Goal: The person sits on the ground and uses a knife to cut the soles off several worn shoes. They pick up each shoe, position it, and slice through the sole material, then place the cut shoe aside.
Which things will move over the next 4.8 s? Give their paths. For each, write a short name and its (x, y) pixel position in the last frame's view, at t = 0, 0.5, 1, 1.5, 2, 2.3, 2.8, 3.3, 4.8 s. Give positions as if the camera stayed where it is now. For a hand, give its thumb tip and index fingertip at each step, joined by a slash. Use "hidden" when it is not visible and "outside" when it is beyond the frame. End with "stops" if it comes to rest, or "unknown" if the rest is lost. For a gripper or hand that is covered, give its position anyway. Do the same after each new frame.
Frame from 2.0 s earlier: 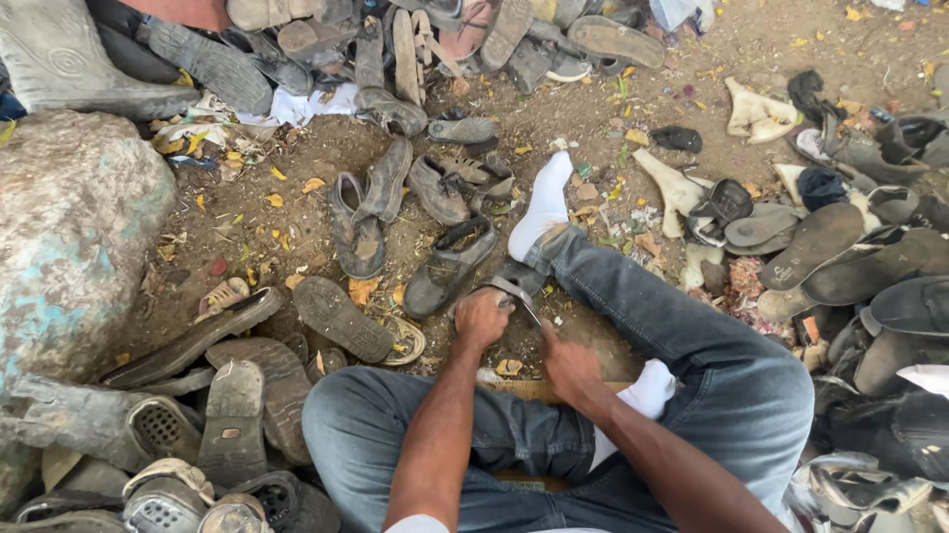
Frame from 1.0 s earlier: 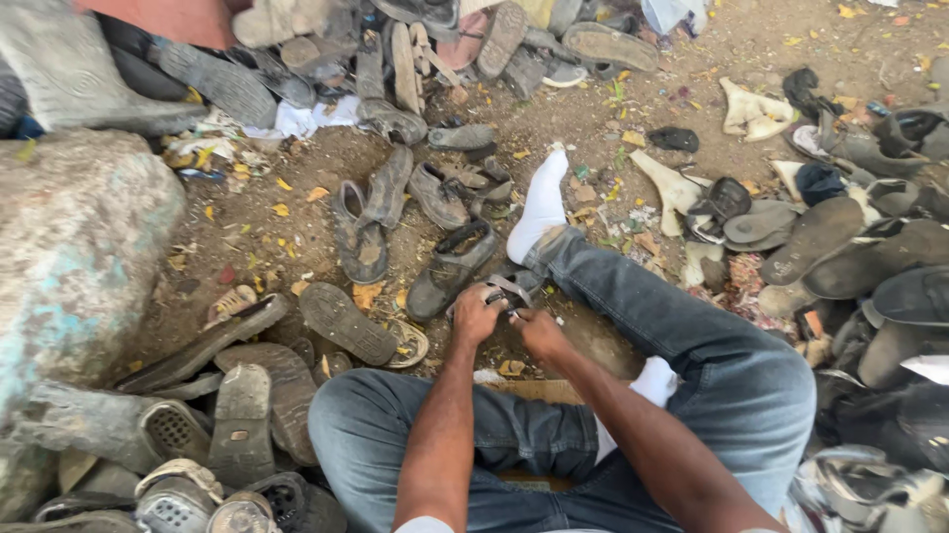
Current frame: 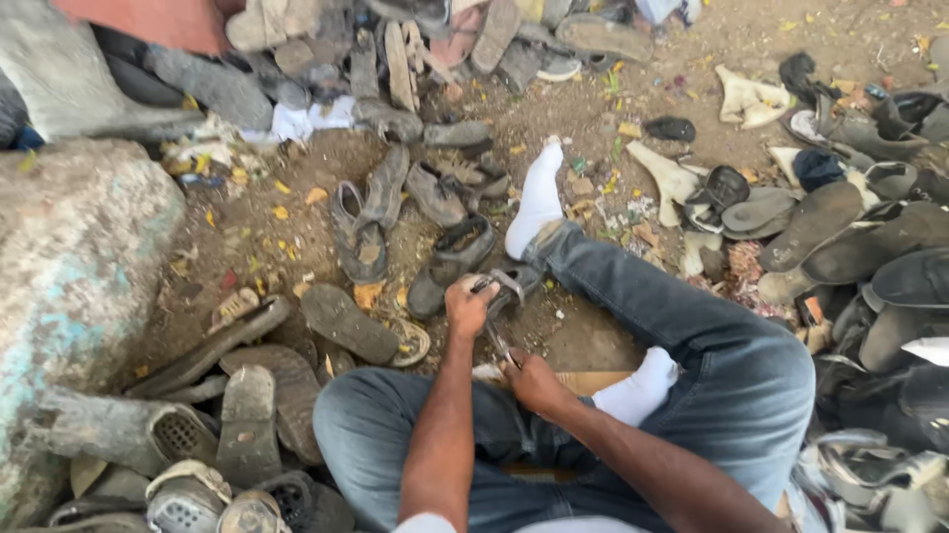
knife: (501, 346) (505, 340) (527, 303) (523, 332) (522, 356) (521, 336) (547, 357) (516, 295) (510, 326)
worn grey-brown shoe: (507, 287) (504, 288) (517, 275) (517, 281) (523, 285) (528, 286) (541, 295) (498, 273) (482, 286)
left hand: (497, 283)/(490, 277) (493, 314)/(491, 312) (528, 289)/(519, 290) (532, 292)/(523, 294) (520, 272)/(522, 271) (528, 278)/(529, 270) (532, 320)/(533, 320) (508, 274)/(499, 271) (488, 264)/(485, 268)
right hand: (496, 353)/(496, 353) (495, 343)/(491, 338) (519, 308)/(518, 303) (524, 353)/(528, 351) (518, 361)/(514, 360) (515, 340)/(510, 343) (539, 360)/(534, 363) (510, 300)/(512, 295) (523, 365)/(524, 347)

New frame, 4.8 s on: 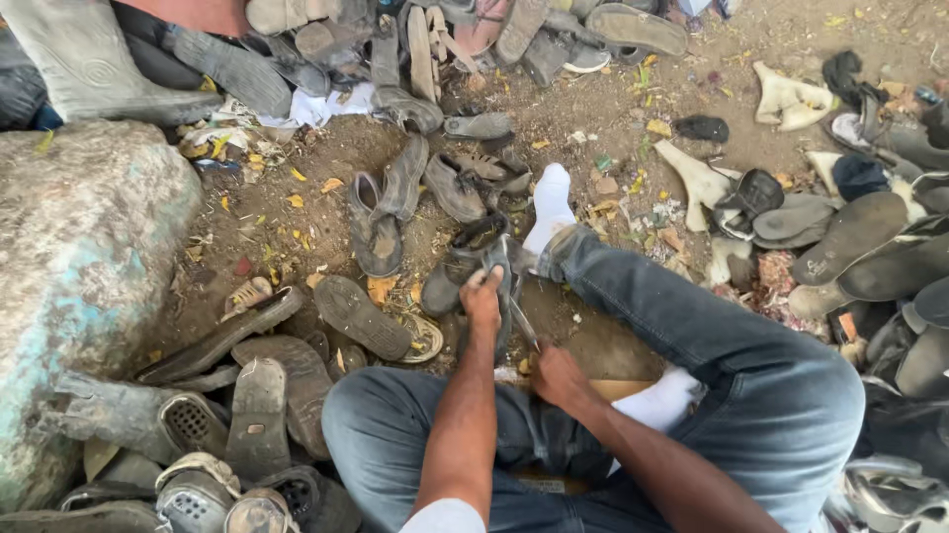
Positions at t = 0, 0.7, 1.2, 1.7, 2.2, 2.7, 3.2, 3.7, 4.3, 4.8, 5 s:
knife: (525, 326) (528, 334) (531, 361) (536, 362) (554, 326) (550, 363) (530, 372) (511, 362) hidden hidden hidden
worn grey-brown shoe: (498, 284) (499, 286) (498, 283) (503, 285) (516, 281) (524, 281) (514, 281) (500, 287) (472, 278) (463, 289) (469, 307)
left hand: (505, 262)/(502, 265) (503, 257)/(503, 255) (492, 250)/(495, 251) (497, 329)/(494, 312) (528, 298)/(517, 286) (534, 298)/(524, 291) (522, 286)/(521, 281) (483, 275)/(489, 269) (492, 312)/(468, 292) (482, 320)/(452, 301) (483, 330)/(459, 314)
right hand: (536, 366)/(537, 348) (533, 354)/(530, 334) (535, 375)/(535, 371) (537, 369)/(534, 361) (562, 338)/(561, 332) (554, 376)/(557, 377) (522, 385)/(522, 379) (504, 384)/(506, 389) (504, 309)/(512, 309) (515, 354)/(510, 342) (530, 372)/(522, 354)

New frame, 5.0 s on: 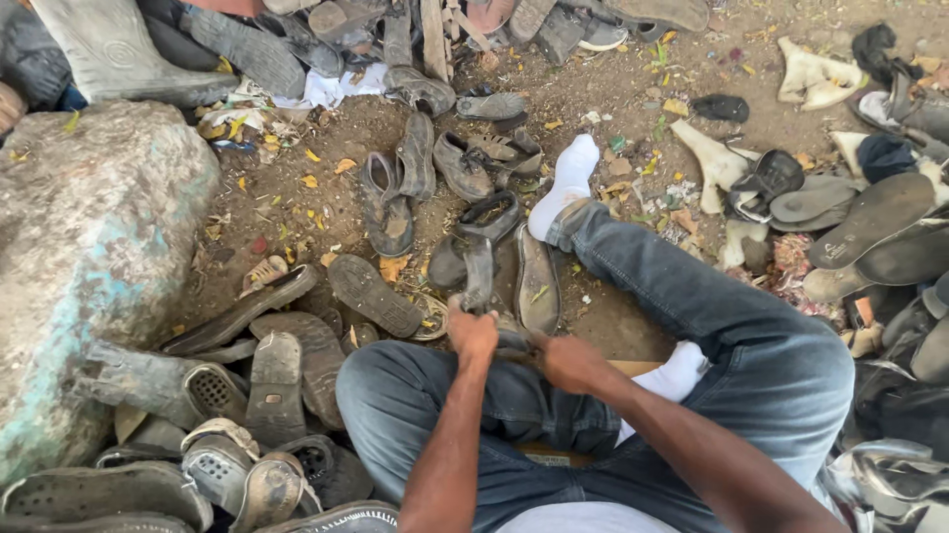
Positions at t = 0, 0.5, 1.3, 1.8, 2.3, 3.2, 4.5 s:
knife: hidden hidden (565, 329) (552, 322) (556, 317) (531, 328) (572, 276)
worn grey-brown shoe: (480, 289) (478, 350) (489, 273) (485, 263) (511, 262) (476, 276) hidden
grey-brown shoe sole: (537, 283) (537, 283) (537, 283) (537, 283) (537, 283) (537, 283) (136, 456)
left hand: (495, 312)/(471, 296) (482, 354)/(465, 342) (528, 279)/(506, 264) (523, 276)/(499, 263) (545, 326)/(514, 256) (468, 302)/(462, 296) (270, 430)/(275, 380)
right hand: (540, 353)/(533, 335) (590, 396)/(589, 384) (581, 338)/(571, 334) (564, 345)/(559, 331) (571, 342)/(562, 329) (545, 352)/(541, 335) (580, 310)/(583, 281)

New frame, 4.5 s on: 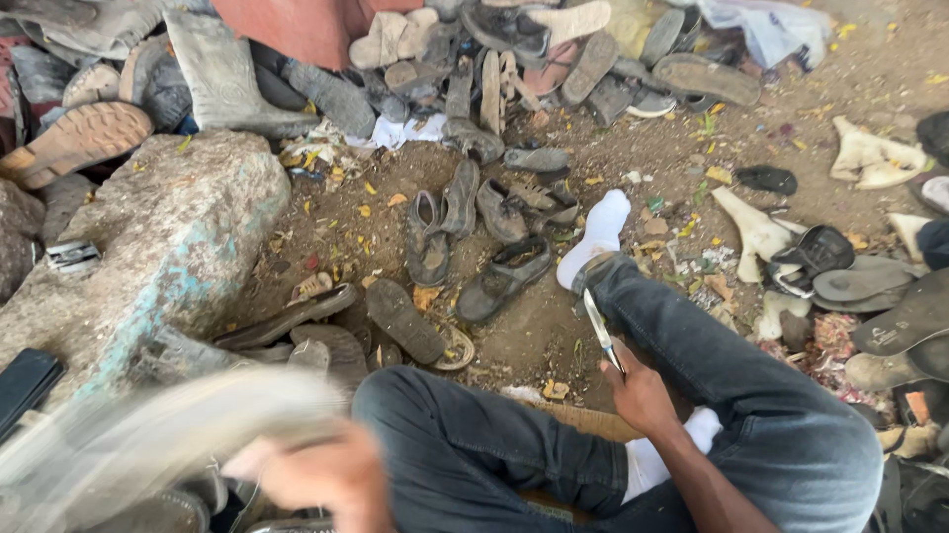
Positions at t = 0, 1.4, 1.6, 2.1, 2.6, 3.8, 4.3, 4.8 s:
knife: (601, 330) (590, 329) (589, 331) (590, 332) (573, 326) (566, 331) (553, 351) (543, 353)
dusty black strap shoe: (504, 280) (527, 303) (534, 301) (533, 309) (541, 314) stops
left hand: (291, 432)/(304, 387) (542, 313)/(535, 298) (547, 307)/(538, 291) (557, 317)/(554, 287) (557, 322)/(544, 294) (556, 315)/(538, 298) (553, 311)/(531, 293) (539, 294)/(516, 275)
right hand: (605, 365)/(611, 337) (593, 360)/(598, 332) (597, 364)/(603, 336) (599, 367)/(605, 339) (584, 351)/(586, 327) (565, 355)/(568, 340) (547, 355)/(543, 344) (538, 371)/(537, 360)

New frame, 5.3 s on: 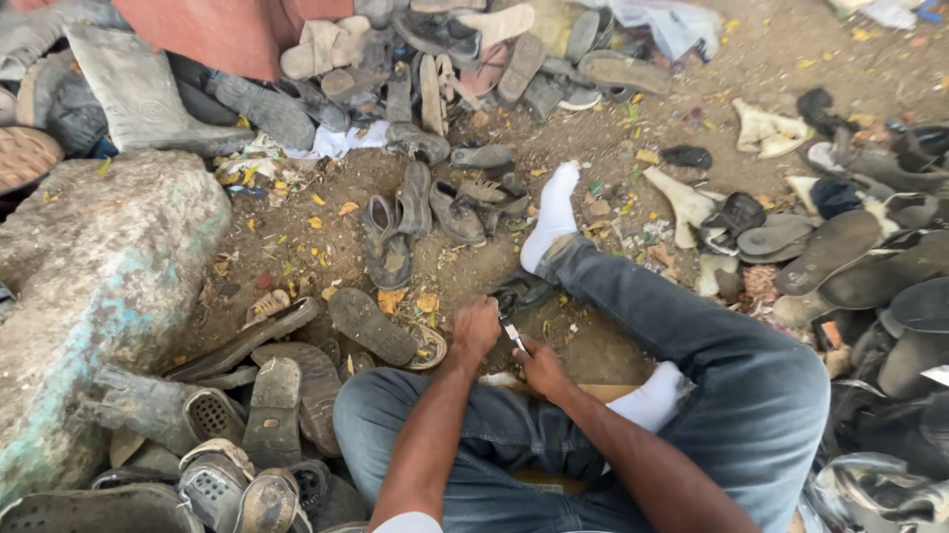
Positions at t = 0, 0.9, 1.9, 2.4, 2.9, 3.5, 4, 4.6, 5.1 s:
knife: (515, 336) (523, 347) (525, 363) (513, 361) (541, 368) (555, 334) (555, 341) (530, 334) (527, 350)
dusty black strap shoe: (517, 293) (524, 304) (535, 307) (528, 308) (542, 307) (494, 295) stops
left hand: (496, 310)/(495, 307) (529, 304)/(520, 308) (518, 293)/(515, 303) (510, 309)/(517, 292) (519, 334)/(530, 333) (551, 311)/(540, 311) (545, 300)/(540, 295) (513, 272)/(511, 273) (484, 259)/(486, 262)
right hand: (509, 345)/(506, 333) (528, 379)/(531, 366) (516, 374)/(514, 364) (506, 366)/(506, 366) (538, 381)/(538, 381) (552, 341)/(555, 340) (554, 354)/(555, 357) (535, 358)/(538, 355) (529, 367)/(533, 362)

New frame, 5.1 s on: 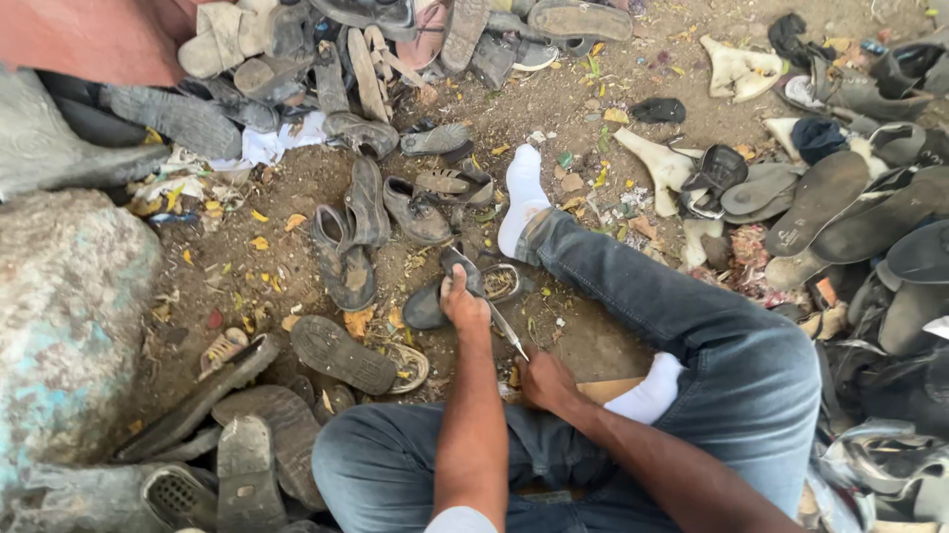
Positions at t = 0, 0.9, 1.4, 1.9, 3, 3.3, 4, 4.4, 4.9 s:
knife: (513, 339) (524, 309) (511, 311) (507, 356) (495, 359) (492, 384) (488, 362) (503, 315) (503, 336)
dusty black strap shoe: (464, 289) (479, 292) (478, 290) (477, 287) (485, 294) (490, 299) (498, 303) (476, 306) (477, 309)
left hand: (452, 254)/(455, 255) (506, 286)/(498, 281) (499, 285)/(494, 282) (469, 272)/(468, 265) (493, 313)/(468, 285) (492, 306)/(484, 289) (479, 299)/(481, 289) (468, 321)/(445, 314) (474, 323)/(457, 325)
right hand: (517, 357)/(520, 350) (525, 324)/(525, 310) (521, 338)/(525, 332) (516, 375)/(514, 364) (494, 384)/(496, 387) (488, 401)/(491, 398) (487, 390)/(489, 389) (517, 349)/(518, 331) (500, 347)/(502, 338)

